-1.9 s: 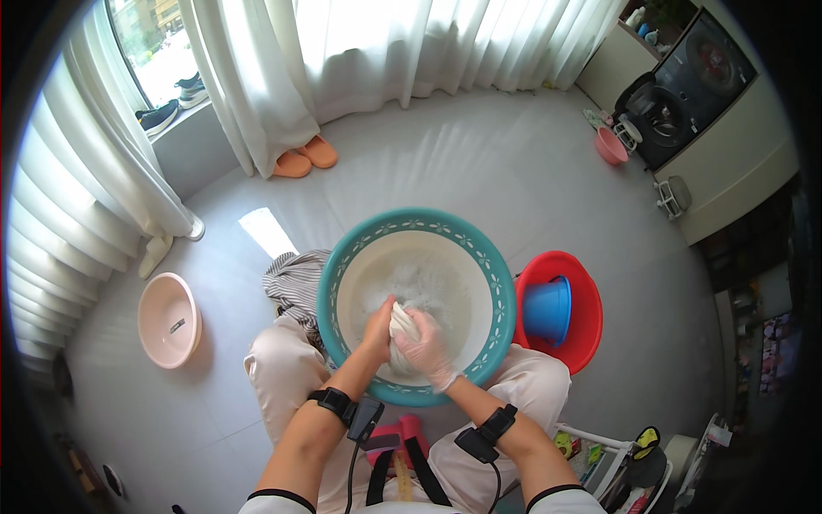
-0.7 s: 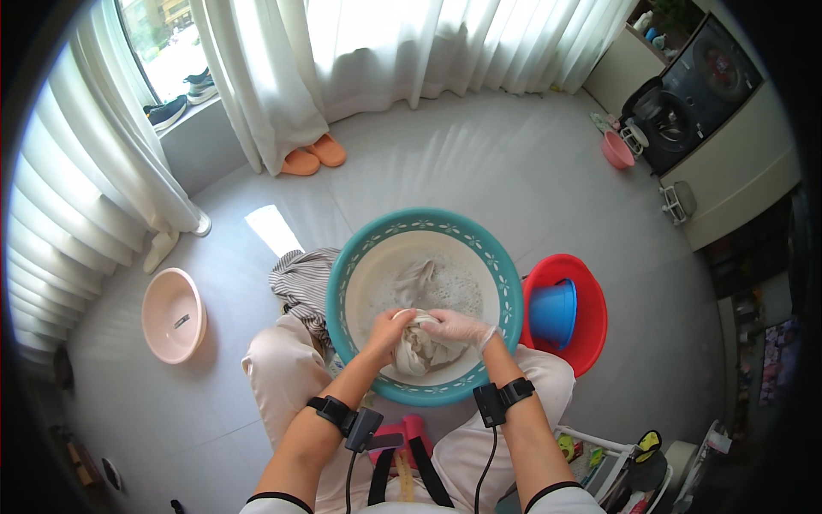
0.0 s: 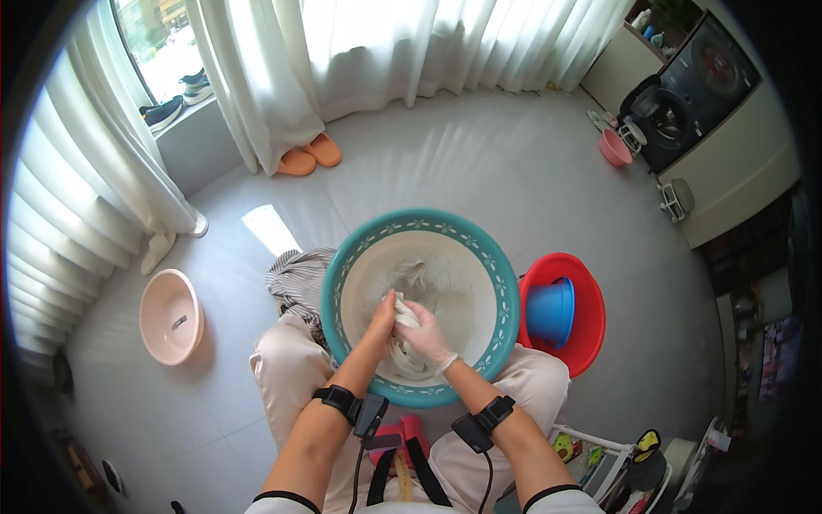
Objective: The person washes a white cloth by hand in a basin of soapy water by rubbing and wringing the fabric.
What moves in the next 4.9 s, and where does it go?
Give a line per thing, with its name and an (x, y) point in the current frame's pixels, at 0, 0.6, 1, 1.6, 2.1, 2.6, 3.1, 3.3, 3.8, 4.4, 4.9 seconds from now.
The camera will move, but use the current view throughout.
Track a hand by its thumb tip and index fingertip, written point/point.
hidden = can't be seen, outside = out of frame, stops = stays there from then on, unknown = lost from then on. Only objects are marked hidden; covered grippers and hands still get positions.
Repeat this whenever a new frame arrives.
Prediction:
large cream-white cloth: (406, 326) (431, 330) (413, 331) (424, 336) (417, 338) (442, 358) (434, 374) (451, 387) (426, 340) (449, 338) (449, 338)
small white sock-like cloth: (411, 276) (411, 276) (411, 276) (411, 276) (411, 276) (411, 276) (411, 276) (411, 276) (411, 276) (425, 294) (398, 297)
left hand: (391, 288)/(399, 297) (416, 309)/(406, 310) (391, 288)/(394, 294) (402, 298)/(403, 305) (396, 292)/(405, 298) (427, 324)/(416, 324) (426, 320)/(401, 280) (430, 353)/(429, 300) (386, 316)/(391, 295) (407, 305)/(401, 292) (381, 273)/(394, 275)
right hand: (391, 322)/(398, 298) (438, 300)/(443, 294) (392, 330)/(400, 306) (429, 313)/(439, 301) (403, 328)/(407, 311) (437, 324)/(436, 321) (416, 347)/(412, 312) (437, 331)/(439, 298) (433, 333)/(434, 303) (422, 298)/(425, 286) (385, 310)/(377, 307)

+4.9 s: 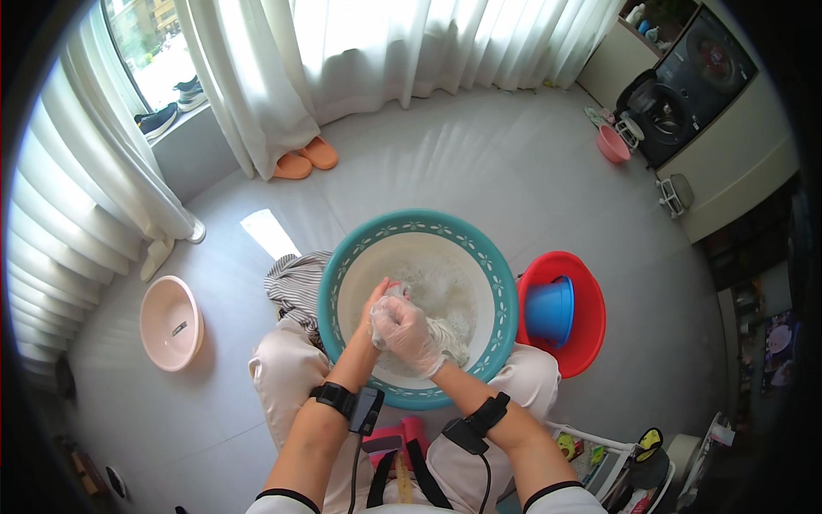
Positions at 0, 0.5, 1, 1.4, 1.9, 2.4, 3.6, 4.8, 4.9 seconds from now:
small white sock-like cloth: (390, 301) (402, 315) (412, 294) (388, 302) (418, 294) (384, 307) (421, 317) (433, 294) (434, 295)
left hand: (380, 276)/(393, 279) (391, 280)/(402, 287) (390, 273)/(394, 274) (377, 274)/(392, 278) (389, 277)/(394, 277) (372, 282)/(386, 287) (412, 289)/(410, 285) (392, 276)/(397, 280) (390, 273)/(396, 280)
right hand: (383, 313)/(375, 311) (399, 296)/(404, 305) (433, 283)/(443, 279) (381, 307)/(385, 307) (434, 280)/(443, 274) (372, 313)/(375, 311) (438, 326)/(435, 314) (466, 276)/(465, 279) (468, 272)/(466, 277)

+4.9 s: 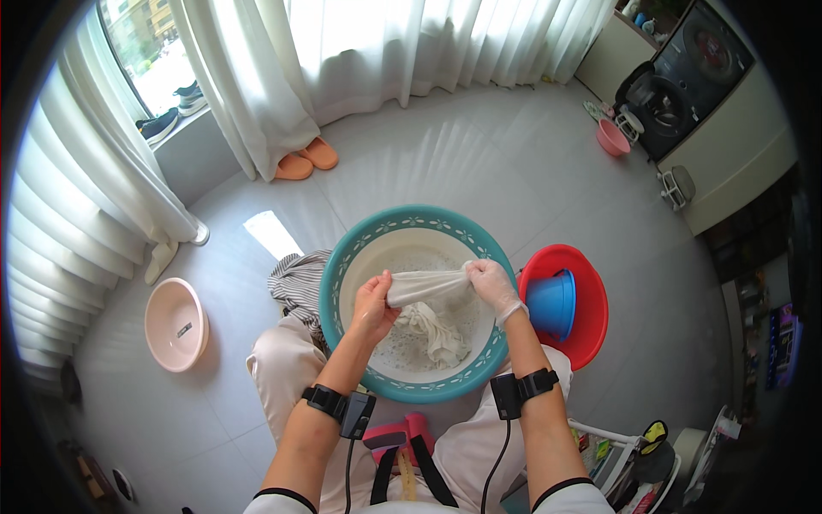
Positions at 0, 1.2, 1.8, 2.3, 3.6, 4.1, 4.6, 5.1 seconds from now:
large cream-white cloth: (433, 333) (433, 333) (433, 333) (433, 333) (433, 333) (433, 333) (433, 333) (411, 325)
small white sock-like cloth: (428, 285) (394, 292) (377, 291) (418, 300) (420, 284) (421, 274) (414, 268) (425, 273)
left hand: (388, 268)/(394, 275) (408, 277)/(415, 280) (374, 272)/(382, 281) (409, 278)/(419, 288) (387, 261)/(402, 274) (406, 279)/(398, 255) (387, 276)/(371, 241) (387, 287)/(379, 290)
right hand: (466, 265)/(464, 271) (400, 275)/(406, 284) (377, 282)/(381, 289) (420, 269)/(423, 279) (445, 259)/(439, 260) (453, 275)/(442, 253) (451, 281)/(456, 251) (411, 319)/(405, 300)

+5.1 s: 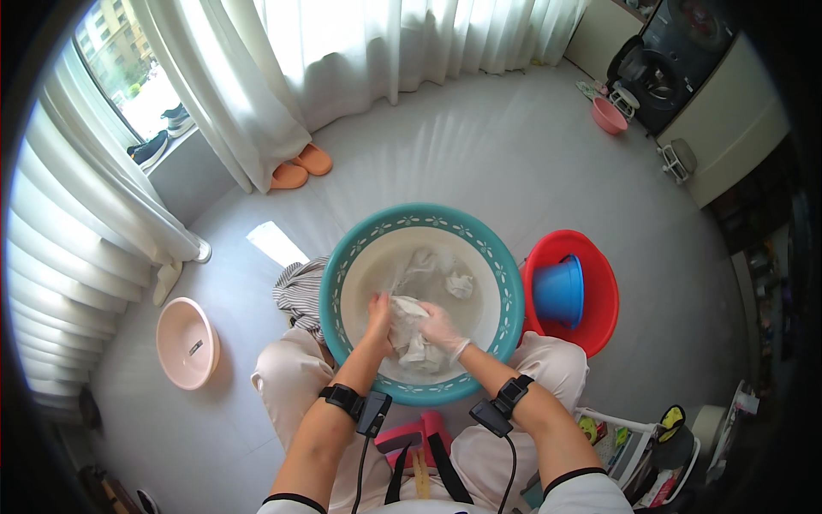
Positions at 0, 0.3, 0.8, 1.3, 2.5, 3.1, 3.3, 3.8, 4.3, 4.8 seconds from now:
large cream-white cloth: (410, 329) (403, 329) (478, 357) (494, 426) (531, 494) (504, 387) (463, 369) (483, 359) stops
left hand: (388, 289)/(382, 292) (385, 285)/(406, 290) (398, 307)/(389, 274) (403, 305)/(408, 311) (390, 339)/(403, 309) (370, 296)/(367, 276) (357, 302)/(367, 306) (378, 294)/(396, 297) (390, 310)/(381, 302) (372, 300)/(396, 301)
right hand: (414, 319)/(407, 301) (400, 325)/(399, 310) (467, 293)/(456, 290) (435, 307)/(423, 276) (446, 361)/(452, 322) (442, 312)/(442, 302) (412, 322)/(416, 309) (367, 344)/(371, 340) (427, 309)/(440, 298) (374, 346)/(384, 338)

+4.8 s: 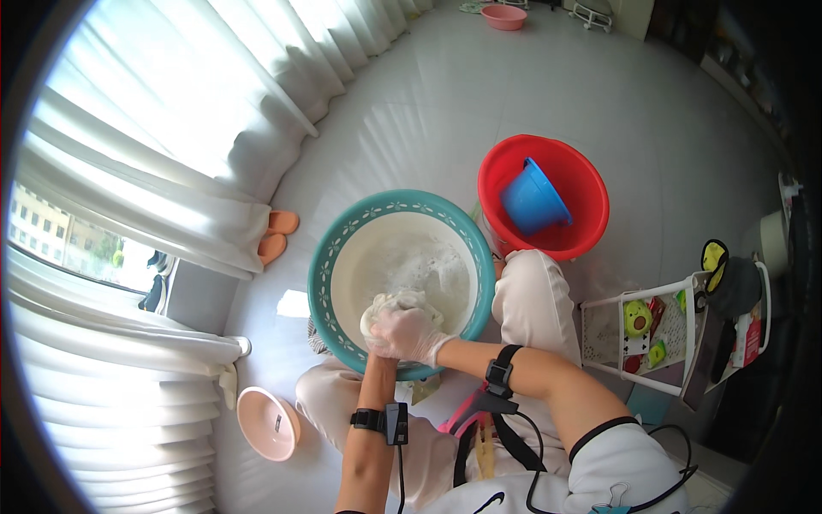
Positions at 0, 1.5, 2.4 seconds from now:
large cream-white cloth: (397, 312) (418, 290) (420, 274)
left hand: (368, 305)/(390, 294) (413, 318)/(414, 314) (385, 323)/(377, 321)
right hand: (373, 341)/(380, 331) (425, 237)/(421, 236) (459, 189)/(447, 183)

